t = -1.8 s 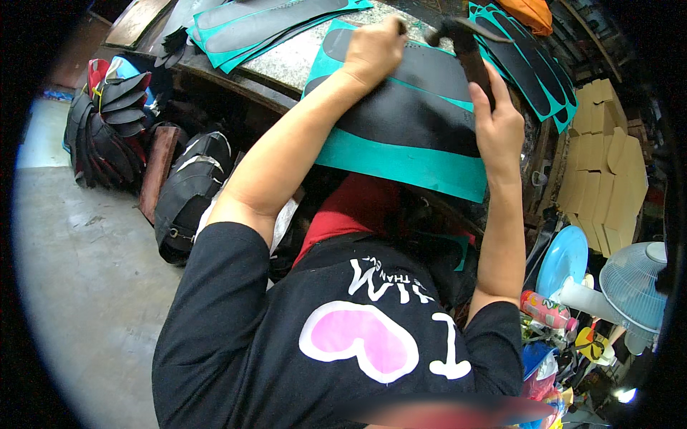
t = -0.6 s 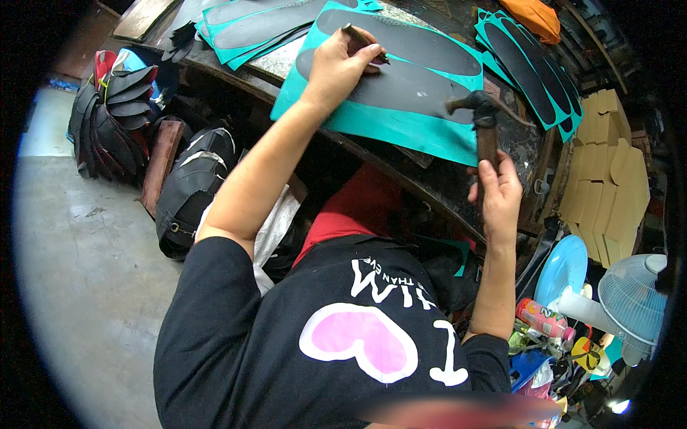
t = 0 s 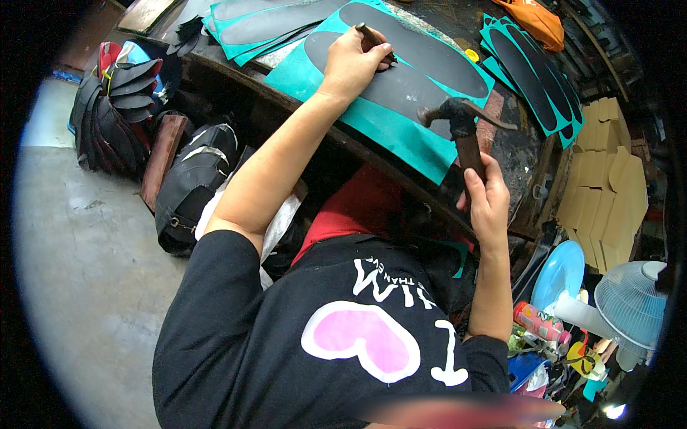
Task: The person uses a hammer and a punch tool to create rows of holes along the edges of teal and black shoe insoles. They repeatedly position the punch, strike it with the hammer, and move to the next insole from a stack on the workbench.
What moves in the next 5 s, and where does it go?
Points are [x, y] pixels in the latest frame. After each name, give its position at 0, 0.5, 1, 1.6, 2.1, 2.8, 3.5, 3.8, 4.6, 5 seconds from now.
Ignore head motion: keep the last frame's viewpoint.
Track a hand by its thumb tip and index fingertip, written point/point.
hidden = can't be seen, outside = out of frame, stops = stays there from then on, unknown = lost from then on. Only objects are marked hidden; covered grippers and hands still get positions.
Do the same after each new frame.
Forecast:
claw hammer with dark wooden handle: [466, 137] [536, 85] [501, 92] [515, 101] [508, 106] [571, 126] [491, 128] [491, 130] [491, 130] [520, 79]
metal hole punch: [376, 42] [387, 47] [391, 49] [400, 56] [403, 55] [421, 65] [376, 20] [396, 52] [390, 39] [378, 43]
left hand: [388, 44]/[386, 42] [398, 53]/[393, 47] [401, 51]/[396, 47] [409, 57]/[404, 52] [417, 60]/[410, 56] [431, 72]/[425, 66] [399, 26]/[397, 26] [407, 55]/[401, 52] [403, 48]/[398, 43] [392, 48]/[385, 44]
right hand: [469, 166]/[471, 152] [524, 133]/[547, 97] [496, 127]/[513, 97] [508, 135]/[528, 107] [502, 135]/[521, 106] [540, 153]/[568, 125] [489, 155]/[504, 131] [487, 156]/[504, 130] [490, 157]/[503, 134] [517, 120]/[532, 88]

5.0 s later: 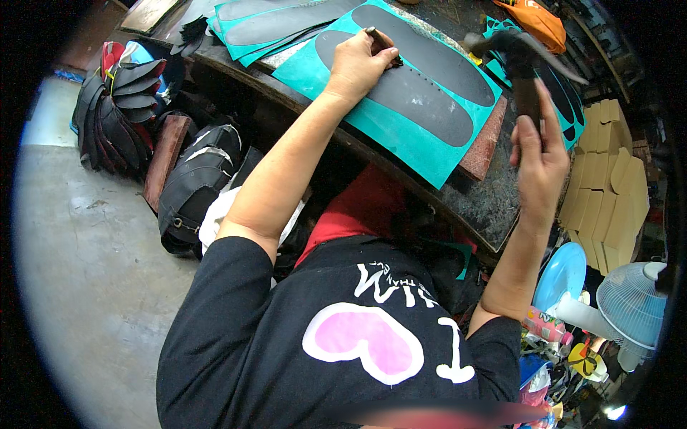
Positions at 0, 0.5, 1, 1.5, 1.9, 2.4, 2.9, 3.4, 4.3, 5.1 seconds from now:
claw hammer with dark wooden handle: [524, 82] [491, 90] [488, 96] [491, 98] [542, 112] [578, 135] [602, 154] [521, 119] [576, 108] [505, 112]
metal hole punch: [383, 45] [385, 45] [388, 47] [411, 54] [427, 64] [426, 65] [429, 68] [383, 42] [408, 53] [410, 57]
left hand: [397, 50]/[390, 46] [398, 46]/[393, 42] [406, 51]/[400, 46] [419, 62]/[412, 54] [430, 73]/[422, 63] [432, 73]/[428, 63] [437, 76]/[431, 66] [395, 46]/[390, 45] [417, 61]/[412, 53] [422, 63]/[417, 57]
right hand: [521, 122]/[536, 90] [493, 119]/[508, 90] [489, 123]/[505, 95] [489, 128]/[505, 96] [516, 137]/[545, 104] [535, 150]/[567, 121] [557, 170]/[590, 143] [516, 147]/[532, 121] [545, 136]/[570, 107] [503, 137]/[518, 111]

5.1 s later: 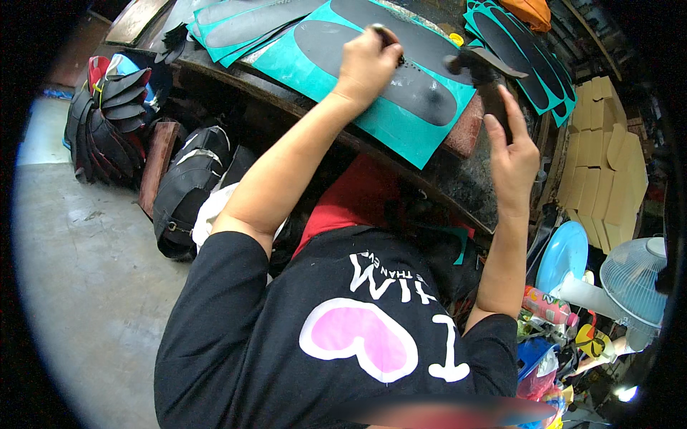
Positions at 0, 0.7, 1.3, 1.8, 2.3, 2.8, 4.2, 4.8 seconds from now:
claw hammer with dark wooden handle: [488, 88] [503, 95] [462, 68] [498, 76] [531, 87] [500, 86] [472, 82] [545, 82]
metal hole punch: [389, 43] [360, 26] [406, 48] [409, 50] [412, 53] [373, 40] [416, 56] [379, 42]
left hand: [401, 47]/[396, 42] [378, 29]/[374, 27] [403, 56]/[397, 46] [405, 55]/[402, 47] [412, 61]/[408, 52] [384, 43]/[378, 40] [412, 60]/[405, 50] [392, 48]/[383, 42]
right hand: [488, 114]/[502, 87] [500, 125]/[512, 100] [474, 99]/[492, 63] [483, 107]/[504, 70] [503, 112]/[532, 79] [498, 114]/[513, 89] [481, 111]/[498, 80] [526, 121]/[548, 87]

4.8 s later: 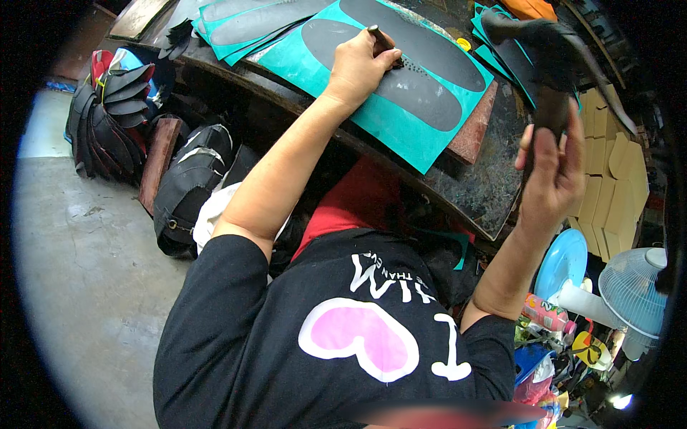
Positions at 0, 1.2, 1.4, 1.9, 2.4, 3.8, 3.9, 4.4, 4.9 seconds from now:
claw hammer with dark wooden handle: [553, 92] [508, 151] [510, 155] [510, 155] hidden hidden hidden [512, 159] [517, 126]
metal hole punch: [386, 45] [207, 37] [330, 17] [362, 33] [305, 30] [316, 27] [327, 34] [344, 26] [398, 35]
teal sheet with two black insoles: [384, 69] [280, 12] [287, 16] stops
teal sheet with two black insoles: [530, 61] [530, 61] [530, 61] [534, 54] [410, 82] [392, 107] [394, 107] [414, 115] [414, 117]
left hand: [399, 51]/[391, 45] [219, 28]/[215, 32] [336, 17]/[333, 17] [373, 32]/[369, 29] [314, 26]/[314, 25] [322, 24]/[322, 25] [332, 30]/[332, 30] [358, 24]/[355, 23] [413, 40]/[408, 39]
right hand: [533, 132]/[556, 97] [508, 165]/[517, 147] [523, 137]/[527, 124] [544, 81]/[547, 72] [477, 95]/[483, 72] [467, 111]/[474, 89] [467, 110]/[474, 90] [509, 166]/[522, 151] [514, 150]/[526, 130]

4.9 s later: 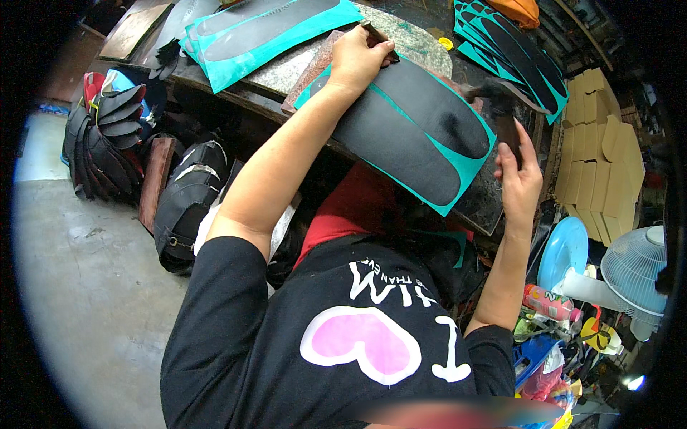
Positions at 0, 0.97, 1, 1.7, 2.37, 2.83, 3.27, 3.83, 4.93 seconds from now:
claw hammer with dark wooden handle: [505, 119] [525, 77] [520, 79] [504, 91] [546, 90] [522, 99] [509, 105] [509, 118] [535, 80]
metal hole punch: [380, 40] [402, 42] [407, 44] [392, 42] [409, 49] [413, 51] [416, 52] [407, 37] [396, 42]
left hand: [394, 44]/[390, 43] [406, 48]/[398, 41] [407, 48]/[399, 42] [406, 46]/[401, 43] [419, 56]/[410, 52] [423, 55]/[417, 52] [426, 56]/[419, 52] [419, 38]/[413, 36] [407, 48]/[398, 44]
right hand: [503, 143]/[514, 123] [509, 109]/[537, 79] [506, 110]/[533, 79] [497, 112]/[515, 86] [530, 123]/[553, 99] [515, 128]/[535, 102] [505, 128]/[523, 103] [504, 139]/[520, 117] [523, 114]/[545, 86]

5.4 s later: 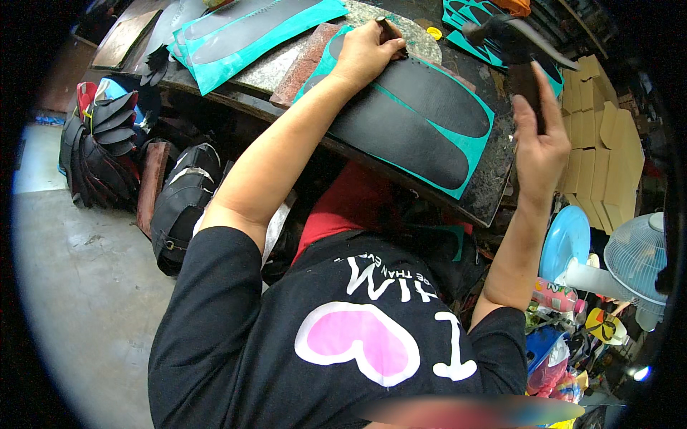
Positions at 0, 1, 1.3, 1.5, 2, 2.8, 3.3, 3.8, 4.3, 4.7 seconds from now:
claw hammer with dark wooden handle: [521, 68] [516, 77] [483, 82] [498, 91] [512, 57] [481, 72] [487, 70] [534, 69] [493, 90] [501, 77]
metal hole punch: [391, 35] [403, 41] [429, 56] [388, 24] [379, 34] [396, 34] [414, 40] [403, 39] [388, 22] [377, 33]
left hand: [403, 40]/[397, 35] [416, 47]/[408, 44] [430, 62]/[424, 49] [402, 28]/[398, 26] [391, 39]/[386, 34] [401, 41]/[395, 35] [415, 47]/[407, 39] [412, 45]/[408, 41] [403, 24]/[395, 23] [390, 37]/[384, 34]
right hand: [514, 101]/[533, 73] [509, 109]/[529, 78] [488, 107]/[507, 75] [495, 115]/[510, 89] [500, 91]/[518, 61] [480, 94]/[495, 65] [485, 93]/[501, 65] [523, 100]/[545, 72] [490, 110]/[504, 85] [502, 103]/[516, 78]

